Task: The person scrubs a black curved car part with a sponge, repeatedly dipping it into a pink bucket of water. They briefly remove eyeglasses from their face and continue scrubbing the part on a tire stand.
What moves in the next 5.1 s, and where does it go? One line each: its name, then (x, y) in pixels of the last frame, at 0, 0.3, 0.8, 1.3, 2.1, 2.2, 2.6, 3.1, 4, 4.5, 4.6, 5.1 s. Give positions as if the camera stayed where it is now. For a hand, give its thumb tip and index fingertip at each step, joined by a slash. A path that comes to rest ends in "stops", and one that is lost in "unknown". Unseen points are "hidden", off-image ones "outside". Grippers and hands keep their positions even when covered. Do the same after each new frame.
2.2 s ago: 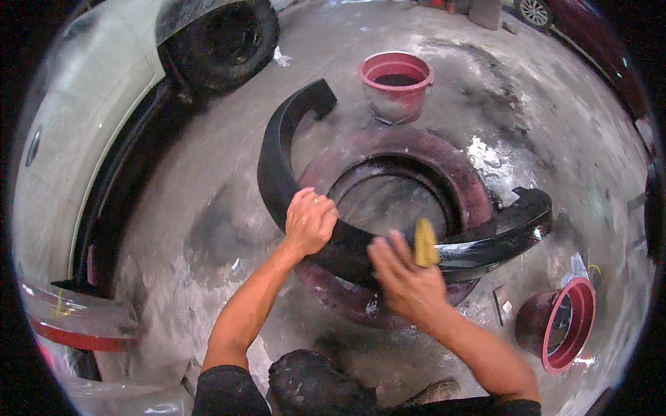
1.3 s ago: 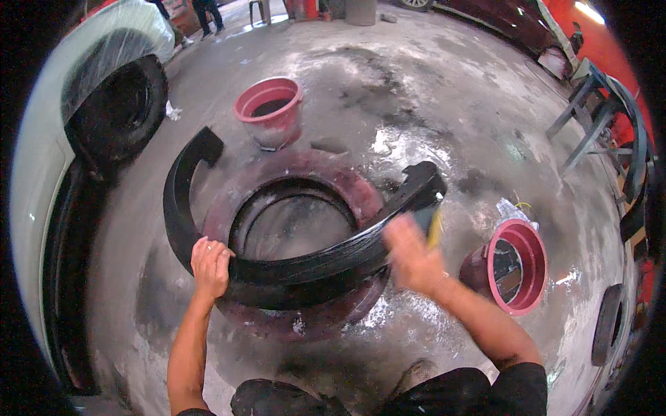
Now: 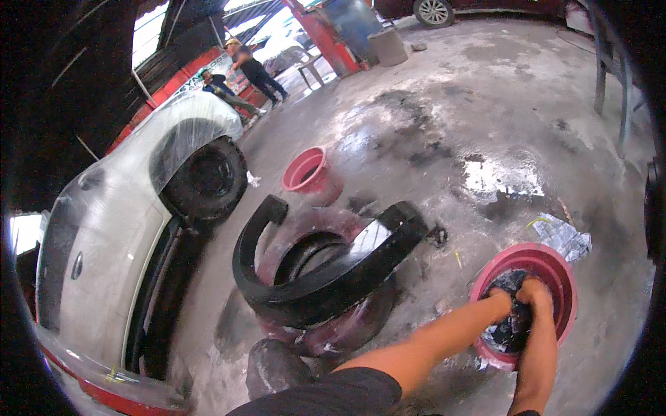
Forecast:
black curved fender flare: (289, 306) (289, 306) (289, 297) (311, 299) (310, 301) (304, 301) (301, 301) (282, 301) (297, 301) stops
yellow and gray sanding sponge: hidden hidden hidden hidden (484, 319) (482, 317) (470, 323) (423, 246) (384, 282) (420, 258) (404, 268) (405, 271)
left hand: (497, 317)/(497, 314) (508, 322)/(502, 318) (402, 248)/(400, 221) (315, 305)/(299, 269) (285, 282)/(291, 281) (284, 283)/(289, 282) (287, 281)/(286, 287) stops
right hand: (521, 298)/(526, 289) (524, 302)/(529, 289) (536, 292)/(539, 285) (549, 290)/(553, 287) (464, 326)/(469, 305) (465, 328)/(470, 306) (448, 327)/(451, 308) (397, 249)/(403, 229) (365, 300)/(350, 285) (401, 269)/(389, 245) (395, 276)/(380, 256) (391, 288)/(374, 265)

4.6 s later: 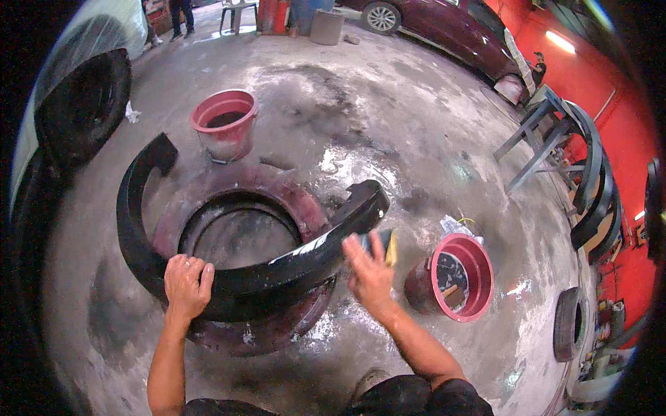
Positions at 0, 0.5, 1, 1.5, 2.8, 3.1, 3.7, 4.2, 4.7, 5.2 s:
yellow and gray sanding sponge: (384, 246) (383, 249) (405, 231) (408, 216) (376, 233) (367, 245) (384, 247) (401, 223) (378, 228) (345, 243)
right hand: (364, 255)/(358, 233) (356, 267)/(347, 242) (375, 239)/(377, 214) (375, 221)/(378, 198) (346, 249)/(338, 228) (337, 261)/(335, 238) (355, 258)/(356, 236) (356, 228)/(367, 205) (342, 245)/(340, 223) (311, 277)/(302, 254)

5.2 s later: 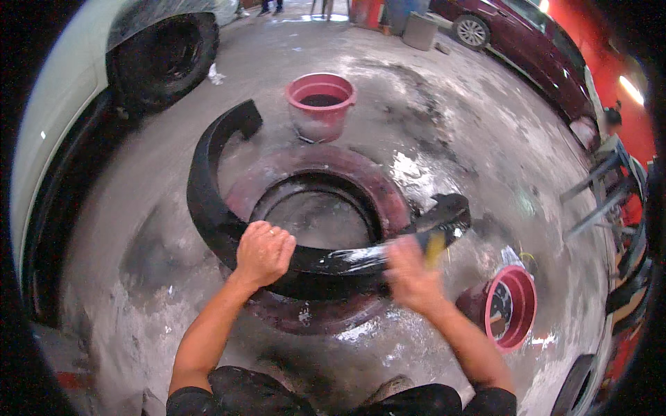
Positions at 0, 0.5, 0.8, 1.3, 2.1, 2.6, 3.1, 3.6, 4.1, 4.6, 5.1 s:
yellow and gray sanding sponge: (430, 248) (414, 250) (363, 253) (464, 241) (453, 243) (460, 235) (482, 235) (453, 252) (475, 246) (484, 240) (424, 262)
left hand: (291, 240)/(284, 245) (290, 239)/(284, 244) (287, 239)/(282, 243) (287, 237)/(284, 242) (282, 235)/(279, 242) stops
right hand: (388, 272)/(388, 248) (373, 282)/(367, 258) (339, 293)/(325, 269) (411, 263)/(413, 240) (413, 253)/(424, 232) (426, 235)/(436, 217) (451, 225)/(463, 213) (420, 254)/(430, 234) (451, 232)/(460, 218) (459, 222)/(469, 211) (388, 275)/(392, 250)

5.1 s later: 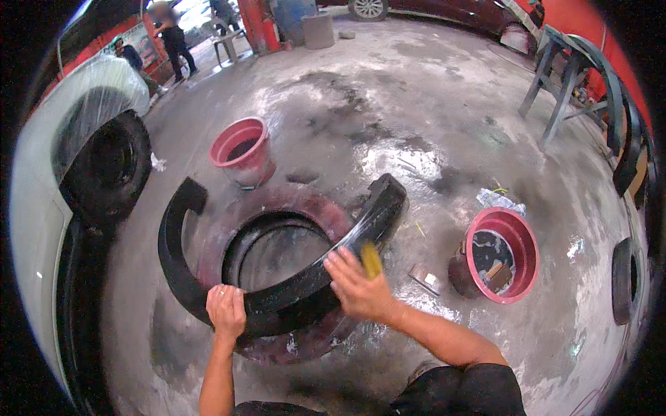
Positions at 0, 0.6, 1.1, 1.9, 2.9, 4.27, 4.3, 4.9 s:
black curved fender flare: (260, 313) (247, 316) (242, 317) (255, 314) (305, 329) (399, 287) (399, 287) (371, 298)
yellow and gray sanding sponge: (367, 259) (372, 237) (285, 281) (425, 197) (522, 213) hidden hidden hidden
left hand: (238, 290)/(239, 296) (234, 291)/(233, 295) (226, 292)/(228, 295) (228, 290)/(231, 294) (373, 220)/(361, 190) (496, 259)/(488, 260) (497, 253)/(491, 252) (349, 274)/(351, 242)
right hand: (338, 285)/(329, 263) (342, 273)/(333, 254) (283, 310)/(266, 289) (392, 210)/(392, 189) (504, 215)/(508, 199) (477, 245)/(484, 246) (475, 244)/(482, 245) (472, 249)/(474, 247)

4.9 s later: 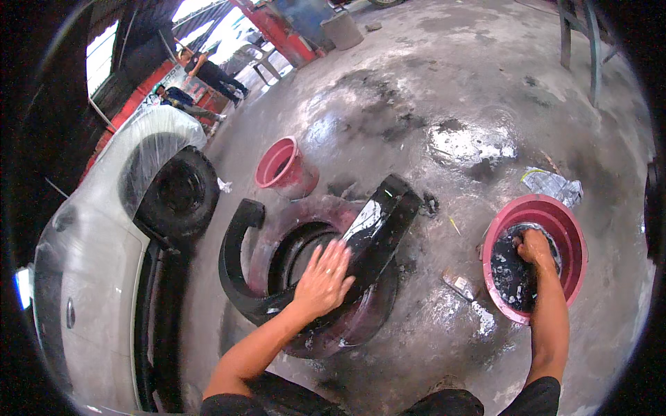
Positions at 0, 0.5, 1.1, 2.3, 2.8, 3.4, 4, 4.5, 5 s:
black curved fender flare: (279, 310) (284, 310) (275, 312) (296, 305) (292, 304) (288, 302) stops
yellow and gray sanding sponge: hidden hidden (459, 264) (451, 215) (406, 237) (443, 204) (429, 218) (436, 202) (436, 202)
left hand: (351, 281)/(347, 251) (279, 299)/(275, 289) (294, 289)/(293, 290) (282, 288)/(286, 288) (283, 290)/(287, 290) stops
right hand: (519, 244)/(523, 241) (523, 255)/(527, 251) (440, 278)/(436, 255) (413, 230)/(411, 207) (383, 257)/(372, 239) (396, 227)/(394, 208) (395, 231)/(392, 213) (399, 213)/(397, 196) (395, 200)/(399, 184)

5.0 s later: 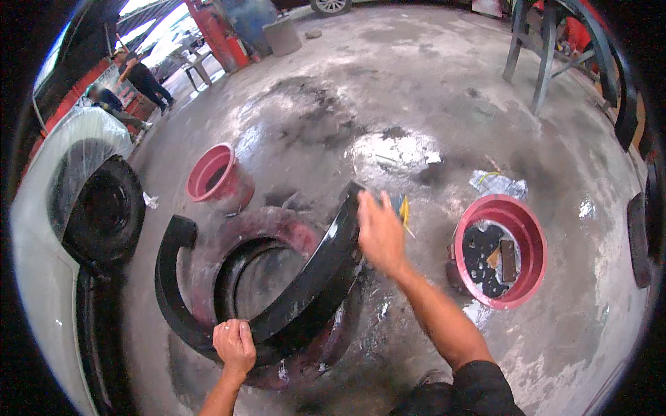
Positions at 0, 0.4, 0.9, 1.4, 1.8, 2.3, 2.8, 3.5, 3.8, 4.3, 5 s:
black curved fender flare: (262, 339) (260, 343) (261, 340) (262, 338) (262, 337) (260, 337) (261, 338) (249, 349) (243, 349) (235, 349) (230, 343)
yellow and gray sanding sponge: (400, 211) (386, 209) (379, 193) (345, 261) (389, 197) (391, 213) (362, 245) (303, 287) (264, 307) (245, 315) (220, 323)
left hand: (244, 322)/(246, 324) (241, 328)/(244, 329) (243, 327)/(245, 330) (242, 325)/(244, 327) (241, 326)/(242, 327) (240, 325)/(242, 327) (241, 324)/(243, 327) (228, 332)/(227, 338) (217, 332)/(219, 332) (210, 332)/(211, 329) (194, 317)/(201, 321)
right hand: (357, 212)/(358, 195) (346, 221)/(347, 205) (342, 206)/(343, 192) (311, 299)/(302, 275) (360, 215)/(354, 197) (356, 231)/(356, 212) (323, 270)/(322, 246) (291, 324)/(271, 307) (267, 345)/(244, 333) (253, 353)/(231, 341) (229, 357)/(210, 343)

